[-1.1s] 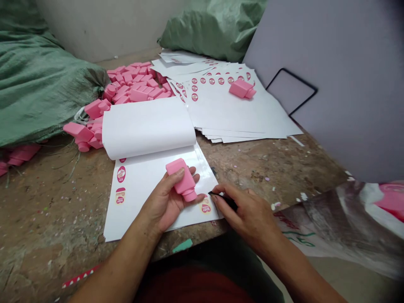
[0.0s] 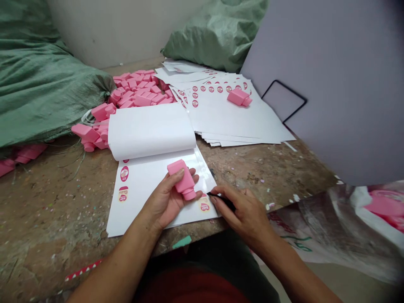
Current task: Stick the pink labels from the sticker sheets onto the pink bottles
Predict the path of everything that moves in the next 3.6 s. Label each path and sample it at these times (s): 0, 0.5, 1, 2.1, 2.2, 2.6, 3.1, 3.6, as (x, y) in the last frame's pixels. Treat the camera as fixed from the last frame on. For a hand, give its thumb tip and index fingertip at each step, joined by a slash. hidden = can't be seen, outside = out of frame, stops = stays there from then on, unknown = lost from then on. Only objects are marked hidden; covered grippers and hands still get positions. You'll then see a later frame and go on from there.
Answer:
black craft knife: (223, 200) (223, 197) (222, 196) (249, 214) (245, 206) (211, 212) (203, 206) (202, 207)
pink plastic bottle: (181, 178) (183, 179) (183, 180) (182, 181) (187, 186) (183, 218) stops
pink and cream label: (205, 204) (205, 204) (204, 203) (219, 214) (220, 212) (188, 227) (180, 221) (183, 218)
left hand: (183, 170)/(186, 166) (185, 171)/(190, 168) (186, 171)/(188, 167) (186, 171)/(188, 166) (192, 175)/(192, 170) (164, 191)/(180, 188) (159, 190)/(178, 188) (164, 194)/(179, 188)
right hand: (216, 195)/(210, 194) (214, 193)/(212, 194) (212, 192)/(213, 194) (225, 215)/(220, 213) (219, 205)/(218, 203) (191, 210)/(195, 191) (187, 205)/(189, 188) (188, 205)/(188, 188)

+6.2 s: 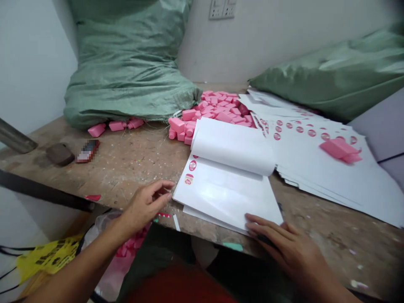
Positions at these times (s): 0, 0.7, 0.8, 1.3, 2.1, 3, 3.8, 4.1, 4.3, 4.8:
black craft knife: (265, 239) (273, 231) (288, 227) (228, 190) (218, 186) (218, 187) hidden hidden hidden (248, 195)
pink plastic bottle: (117, 125) (117, 125) (117, 125) (117, 125) (117, 125) (117, 125) (117, 125) (117, 125) (120, 125) (101, 127)
pink and cream label: (189, 179) (189, 179) (189, 179) (189, 179) (189, 179) (189, 179) hidden hidden hidden (227, 193)
left hand: (172, 193)/(175, 187) (176, 176)/(177, 173) (181, 184)/(183, 177) (191, 195)/(196, 180) (195, 199)/(204, 192) (195, 200)/(204, 192) (176, 178)/(182, 161) (119, 135)/(115, 130) (121, 126)/(117, 122) (111, 135)/(100, 123)
right hand: (257, 235)/(246, 230) (279, 220)/(268, 227) (268, 213)/(263, 216) (220, 184)/(216, 186) (215, 181)/(212, 185) (213, 183)/(212, 186) unknown

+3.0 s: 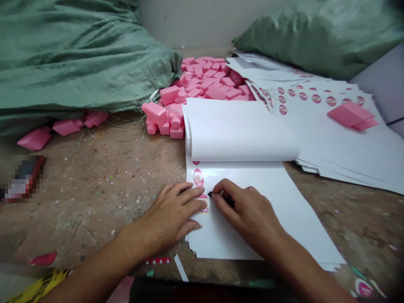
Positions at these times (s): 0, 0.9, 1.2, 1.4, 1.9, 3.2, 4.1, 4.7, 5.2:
black craft knife: (223, 198) hidden hidden hidden (277, 218) (315, 290) (300, 276) (334, 267) (306, 252)
pink plastic bottle: (67, 126) (67, 126) (67, 126) (71, 128) (24, 143) (239, 269) (244, 269) (238, 272) (228, 282)
pink and cream label: (204, 204) hidden hidden hidden (248, 224) (264, 293) (257, 274) (241, 269) (232, 280)
left hand: (196, 223)/(206, 207) (165, 199)/(168, 171) (65, 147)/(58, 140) (69, 131)/(62, 125) (47, 152)/(17, 136) (218, 235)/(225, 219) (232, 248)/(224, 222) outside/(228, 227) (238, 277)/(216, 234)

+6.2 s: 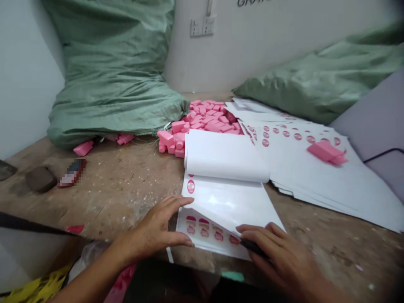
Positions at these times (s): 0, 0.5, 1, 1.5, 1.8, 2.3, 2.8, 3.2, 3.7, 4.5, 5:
black craft knife: (254, 247) (222, 174) (213, 155) (236, 201) (244, 231) (241, 230) (242, 232) (275, 252) (256, 231) (249, 231) (258, 232)
folded-over stack of sticker sheets: (226, 183) (227, 167) (226, 177) stops
pink plastic bottle: (166, 137) (166, 137) (174, 158) (187, 188) (207, 205) (205, 204) (202, 202) (204, 205) (222, 230) (223, 230) (228, 239)
pink and cream label: (218, 233) (218, 233) (218, 233) (218, 233) (218, 233) (218, 233) (233, 225) (247, 239) (240, 230) (234, 228) (240, 236)
left hand: (191, 234)/(194, 204) (201, 124)/(199, 124) unknown
right hand: (253, 237)/(241, 234) (226, 167)/(215, 164) (207, 153)/(205, 149) (228, 196)/(224, 194) (236, 224)/(231, 223) (233, 220)/(230, 226) (230, 228)/(225, 222) (245, 249)/(245, 243) (238, 225)/(245, 219) (234, 223)/(233, 215) (236, 223)/(238, 216)

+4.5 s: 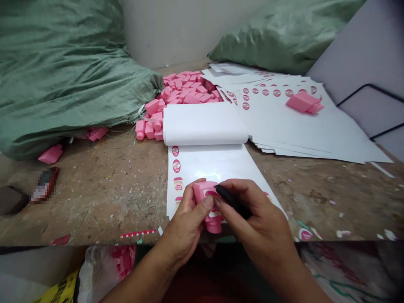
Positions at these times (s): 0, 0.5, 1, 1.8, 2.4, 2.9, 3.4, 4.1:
black craft knife: (232, 201) (240, 200) (230, 186) (212, 202) hidden hidden hidden (225, 208)
pink plastic bottle: (208, 206) (215, 215) (124, 267) hidden hidden hidden hidden hidden
pink plastic bottle: (140, 130) (140, 130) (140, 130) (140, 130) (140, 130) (140, 130) (129, 138) (198, 220)
pink and cream label: (213, 205) (217, 210) (127, 279) hidden hidden hidden hidden hidden
pink and cream label: (208, 205) (208, 205) (208, 205) (208, 205) (208, 205) hidden hidden (205, 219)
left hand: (211, 192)/(211, 183) (230, 216)/(214, 186) (124, 295)/(142, 235) (189, 208)/(196, 205) (187, 210)/(190, 188) (149, 145)/(150, 142) (138, 133)/(137, 131) (177, 187)/(194, 187)
right hand: (217, 197)/(215, 189) (218, 198)/(220, 189) (217, 185)/(214, 186) (204, 195)/(205, 200) (203, 220)/(196, 202) unknown

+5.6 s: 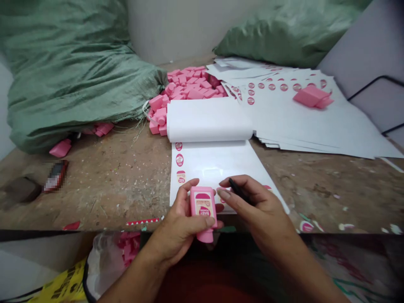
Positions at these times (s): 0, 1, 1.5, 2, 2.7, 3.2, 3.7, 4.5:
black craft knife: (240, 192) hidden hidden (222, 192) (217, 195) (207, 195) (205, 194) (230, 195)
pink plastic bottle: (104, 129) (104, 129) (108, 125) (106, 132) (171, 165) (174, 171) (175, 171) (186, 184)
pink and cream label: (183, 194) (183, 194) (183, 194) (183, 194) (183, 194) (183, 194) (183, 194) (206, 199)
left hand: (217, 219)/(199, 182) (108, 141)/(106, 139) (115, 123)/(110, 121) (108, 135)/(104, 131) (175, 161)/(179, 158) (177, 163)/(179, 161) (179, 164)/(181, 160) (193, 174)/(190, 167)

